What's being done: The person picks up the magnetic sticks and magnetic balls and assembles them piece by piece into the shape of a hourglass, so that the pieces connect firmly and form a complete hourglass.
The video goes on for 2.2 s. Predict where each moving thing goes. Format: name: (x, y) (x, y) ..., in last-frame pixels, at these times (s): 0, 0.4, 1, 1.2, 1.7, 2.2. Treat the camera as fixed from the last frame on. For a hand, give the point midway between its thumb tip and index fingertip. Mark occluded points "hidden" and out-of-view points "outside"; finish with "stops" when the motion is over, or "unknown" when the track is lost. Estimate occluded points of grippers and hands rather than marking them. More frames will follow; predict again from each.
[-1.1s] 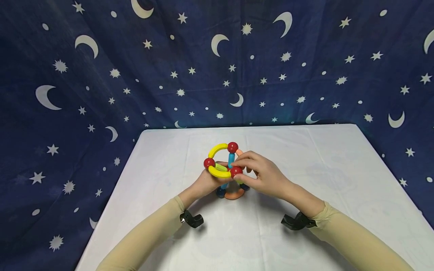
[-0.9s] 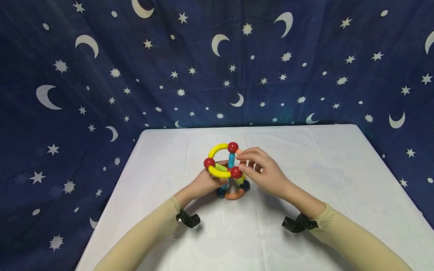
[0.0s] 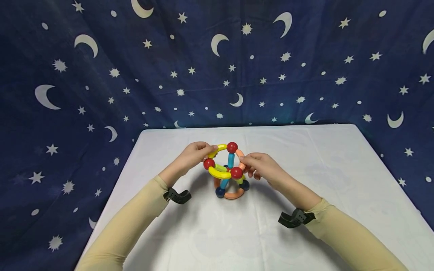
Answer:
left hand: (217, 151) (217, 151) (201, 168) (216, 176) (228, 179) unknown
right hand: (242, 164) (242, 164) (241, 167) (241, 169) (238, 172) unknown

